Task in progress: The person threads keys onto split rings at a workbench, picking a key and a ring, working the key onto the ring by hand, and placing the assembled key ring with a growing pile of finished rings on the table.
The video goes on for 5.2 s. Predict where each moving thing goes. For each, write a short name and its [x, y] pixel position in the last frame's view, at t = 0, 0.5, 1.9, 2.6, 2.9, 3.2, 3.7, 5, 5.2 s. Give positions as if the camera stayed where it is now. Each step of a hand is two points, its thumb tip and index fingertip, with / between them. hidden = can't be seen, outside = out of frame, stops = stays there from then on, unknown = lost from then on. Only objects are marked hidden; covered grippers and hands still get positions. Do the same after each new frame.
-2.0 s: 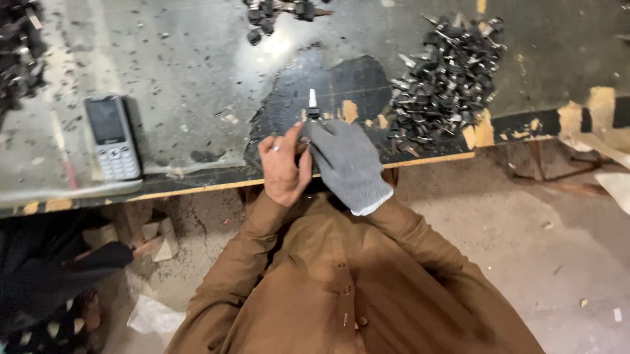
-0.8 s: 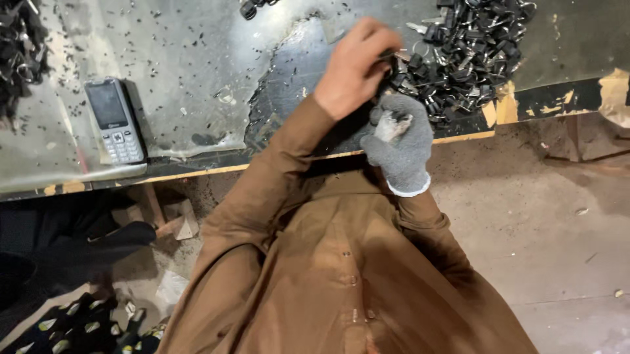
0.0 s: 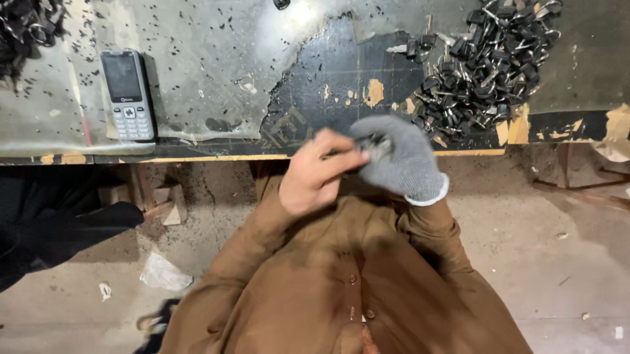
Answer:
small blade tool with taped handle: [375, 148] [360, 120] [391, 126] [351, 115] [364, 117] [350, 114] [359, 113] hidden hidden
black-headed keys on a ring: [360, 147] [351, 106] [359, 143] [341, 95] [340, 93] [340, 93] [340, 87] [340, 82] [332, 91]
left hand: [340, 164]/[358, 151] [335, 120]/[343, 110] [353, 157]/[349, 146] [333, 117]/[343, 108] [338, 109]/[339, 101] [341, 111]/[341, 104] [337, 106]/[340, 97] [329, 114]/[326, 91] [313, 108]/[314, 90]
right hand: [359, 152]/[360, 121] [356, 125]/[359, 107] [367, 138]/[384, 97] [350, 123]/[351, 103] [356, 116]/[361, 98] [349, 121]/[352, 111] [352, 118]/[358, 93] [340, 114]/[342, 94] [339, 130]/[344, 118]

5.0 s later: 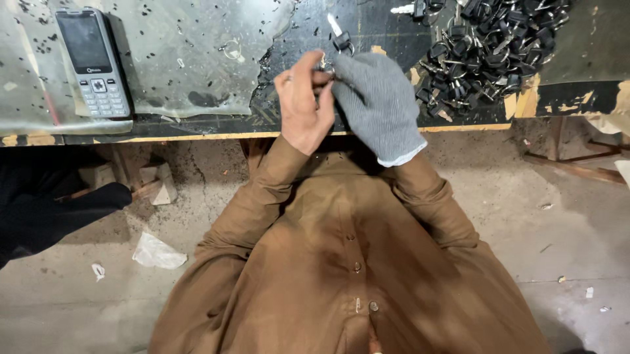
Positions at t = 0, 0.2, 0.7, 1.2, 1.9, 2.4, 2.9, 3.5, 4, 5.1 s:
small blade tool with taped handle: hidden hidden [378, 102] [407, 97] [358, 100] hidden hidden hidden hidden [415, 83]
black-headed keys on a ring: [337, 49] [327, 60] [345, 125] hidden hidden hidden hidden hidden hidden hidden
black-headed keys on a ring: [422, 8] [422, 8] [422, 8] outside [339, 60] [342, 60] [339, 56] [331, 53] [329, 53] hidden
left hand: [324, 86]/[321, 60] [306, 80]/[308, 59] [316, 115]/[322, 80] [383, 28]/outside [332, 79]/[334, 62] [330, 85]/[334, 70] [334, 84]/[339, 75] [324, 80]/[312, 42] [319, 92]/[322, 67] [358, 35]/[382, 7]
right hand: [338, 86]/[340, 63] [336, 104]/[342, 90] [388, 85]/[379, 59] [376, 111]/[405, 64] [357, 101]/[365, 81] [350, 93]/[352, 70] [345, 85]/[346, 72] [344, 96]/[344, 72] [341, 91]/[340, 65] [402, 100]/[430, 51]

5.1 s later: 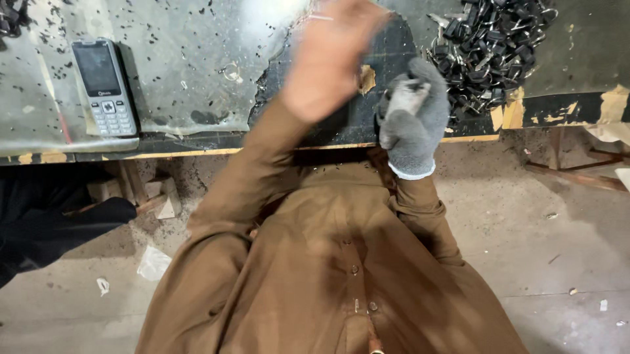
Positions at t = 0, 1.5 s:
small blade tool with taped handle: [406, 98] [362, 137]
left hand: [349, 55]/[370, 29] [373, 29]/outside
right hand: [393, 114]/[419, 68] [346, 133]/[358, 111]

